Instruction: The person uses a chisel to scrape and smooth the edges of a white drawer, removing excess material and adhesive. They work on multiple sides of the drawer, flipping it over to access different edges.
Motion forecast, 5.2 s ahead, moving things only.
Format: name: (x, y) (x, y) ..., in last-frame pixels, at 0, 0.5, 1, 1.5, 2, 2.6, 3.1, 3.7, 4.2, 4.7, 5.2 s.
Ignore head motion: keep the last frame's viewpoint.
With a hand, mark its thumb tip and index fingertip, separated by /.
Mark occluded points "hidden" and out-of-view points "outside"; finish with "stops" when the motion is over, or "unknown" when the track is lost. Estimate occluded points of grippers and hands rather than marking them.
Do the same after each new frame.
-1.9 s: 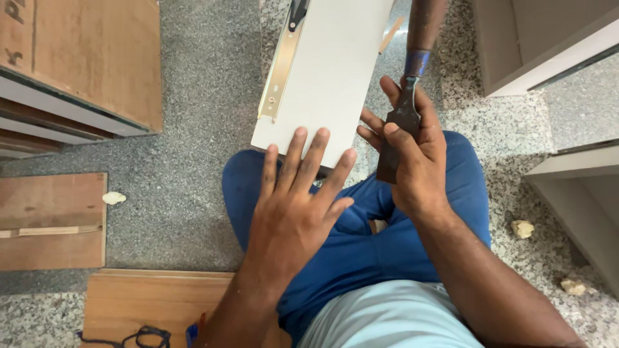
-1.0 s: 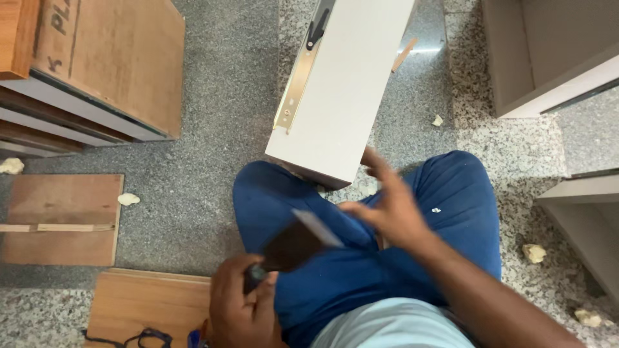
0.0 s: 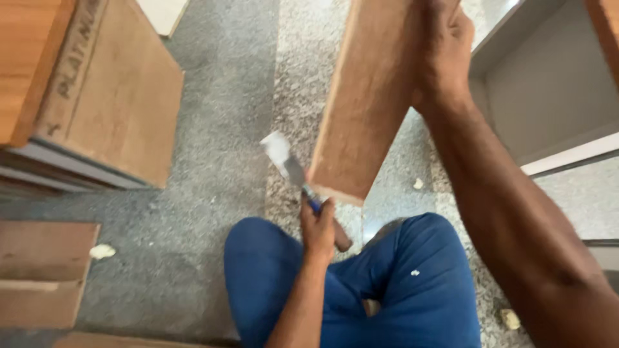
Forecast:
wide chisel with wooden handle and blue band: (302, 186) (251, 191) (279, 182) (287, 183) (291, 277) (290, 264) outside (487, 343) outside (339, 305) (339, 292)
white drawer with bare plywood end: (372, 82) (375, 96) (386, 103) (389, 120) (385, 137) (385, 137) (385, 137) (385, 137) (385, 137) (390, 141) (387, 142)
left hand: (334, 199)/(314, 176) (307, 207)/(270, 169) (320, 201)/(289, 166) (325, 200)/(296, 165) (304, 304)/(288, 269) (312, 296)/(301, 264) outside/(460, 345) (478, 312)/(459, 302) (478, 337)/(454, 324) outside/(321, 288) outside/(340, 284)

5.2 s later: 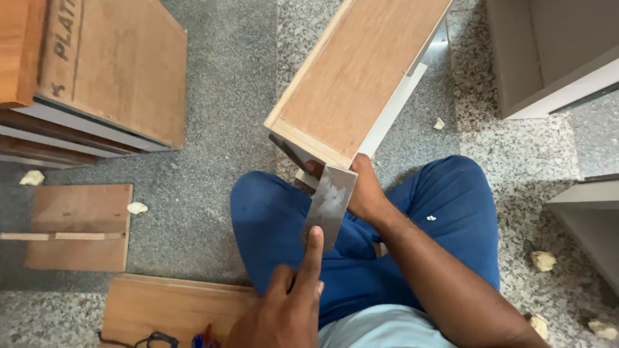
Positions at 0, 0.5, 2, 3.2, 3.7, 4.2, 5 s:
wide chisel with wooden handle and blue band: (318, 237) (326, 231) (333, 231) (353, 237) (336, 233) (342, 227) (343, 214)
white drawer with bare plywood end: (360, 82) (358, 80) (366, 73) stops
left hand: (318, 293)/(319, 229) (324, 288)/(324, 228) (327, 304)/(329, 239) (346, 313)/(345, 258) (338, 309)/(335, 257) (351, 300)/(343, 245) (353, 295)/(342, 228)
right hand: (313, 168)/(314, 165) (309, 171)/(317, 175) (311, 164)/(317, 168) (306, 162)/(310, 153) (307, 166)/(315, 173) (303, 162)/(313, 160) (300, 158)/(313, 152)

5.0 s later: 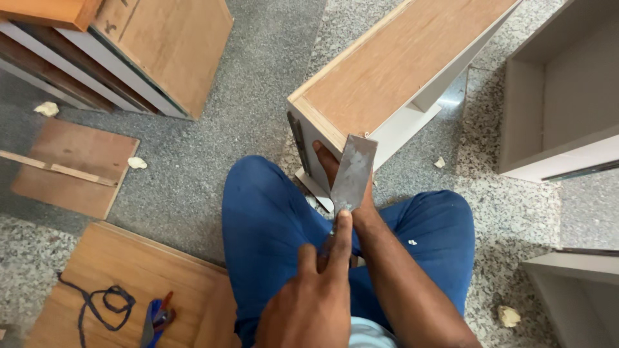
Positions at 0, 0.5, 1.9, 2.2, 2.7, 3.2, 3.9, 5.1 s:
wide chisel with wooden handle and blue band: (345, 203) (339, 207) (323, 168) (341, 213) (353, 202) (356, 184) (373, 171) (385, 144)
left hand: (337, 279)/(341, 216) (328, 289)/(329, 221) (326, 244)/(323, 186) (327, 291)/(333, 239) (350, 275)/(351, 217) (356, 253)/(358, 193) (371, 240)/(371, 185) (389, 208)/(386, 151)
right hand: (317, 144)/(329, 144) (316, 144)/(330, 155) (312, 163)/(317, 165) (312, 161)/(323, 155) (309, 158)/(315, 149) (308, 159)/(308, 152) (304, 160)/(317, 146) (326, 195)/(310, 158)

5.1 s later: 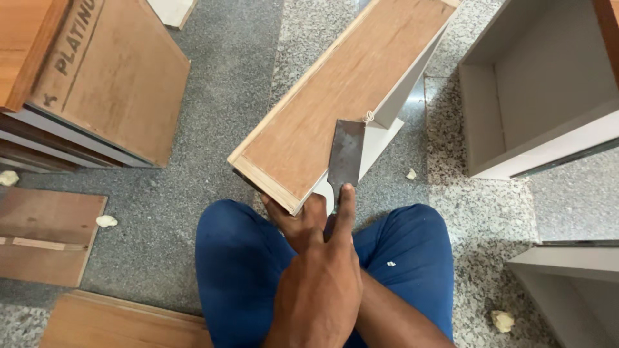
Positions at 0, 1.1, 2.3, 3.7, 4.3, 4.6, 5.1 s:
wide chisel with wooden handle and blue band: (341, 184) (315, 185) (255, 199) (328, 218) (334, 203) (333, 210) (332, 200)
white drawer with bare plywood end: (346, 111) (346, 119) (352, 149) (350, 150) (345, 142) stops
left hand: (353, 249)/(345, 189) (326, 246)/(285, 205) (255, 237)/(235, 214) (301, 282)/(307, 241) (319, 272)/(323, 220) (304, 266)/(315, 219) (312, 261)/(317, 217)
right hand: (298, 234)/(276, 200) (333, 208)/(328, 189) (472, 98)/(482, 87) (465, 94)/(466, 87) (462, 95)/(463, 86) (461, 98)/(463, 89) (456, 102)/(462, 90)

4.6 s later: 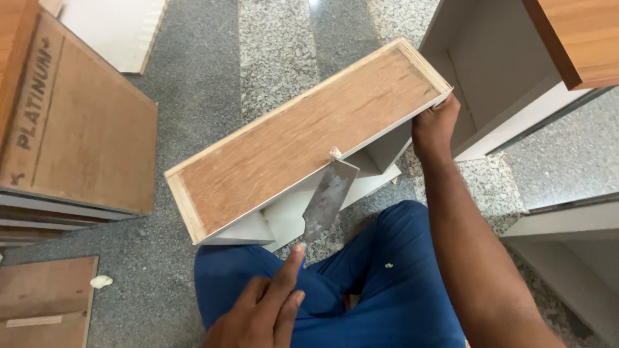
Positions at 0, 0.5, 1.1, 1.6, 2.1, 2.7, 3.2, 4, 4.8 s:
wide chisel with wooden handle and blue band: (313, 230) (311, 219) (307, 227) (328, 208) (342, 208) (345, 201) (350, 162) (365, 191) (384, 178)
white drawer with bare plywood end: (314, 155) (313, 154) (314, 159) (309, 162) (310, 166) (312, 162) (302, 164) stops
left hand: (296, 292)/(298, 242) (303, 284)/(300, 240) (286, 290)/(286, 254) (315, 274)/(315, 228) (334, 270)/(333, 223) (338, 266)/(334, 218) (347, 228)/(340, 178) (358, 252)/(355, 203) (379, 241)/(376, 193)
right hand: (416, 89)/(416, 80) (413, 94)/(416, 81) (413, 101)/(417, 81) (414, 96)/(412, 86) (413, 97)/(411, 88) (412, 95)/(412, 86) (408, 103)/(409, 92) (409, 103)/(409, 93) (408, 108)/(412, 93)

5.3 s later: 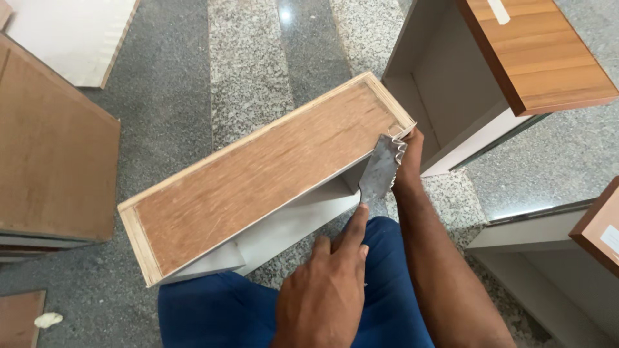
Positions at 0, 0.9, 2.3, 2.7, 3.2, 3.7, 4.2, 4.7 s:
wide chisel with wooden handle and blue band: (369, 193) (386, 178) (181, 266) (140, 292) (176, 289) (185, 300) (152, 325) (162, 325)
white drawer with bare plywood end: (275, 186) (279, 181) (256, 218) (242, 235) (242, 235) (242, 235) (242, 235) (249, 200)
left hand: (366, 254)/(360, 207) (387, 228)/(377, 184) (212, 322)/(183, 299) (197, 331)/(171, 315) (217, 335)/(195, 316) (222, 347)/(202, 327) outside/(175, 338) outside/(172, 342)
right hand: (399, 123)/(383, 120) (403, 128)/(396, 121) (391, 165)/(397, 140) (377, 164)/(406, 144) (369, 177)/(381, 159) (312, 217)/(289, 201) (307, 216)/(330, 190) (308, 165)/(290, 151)

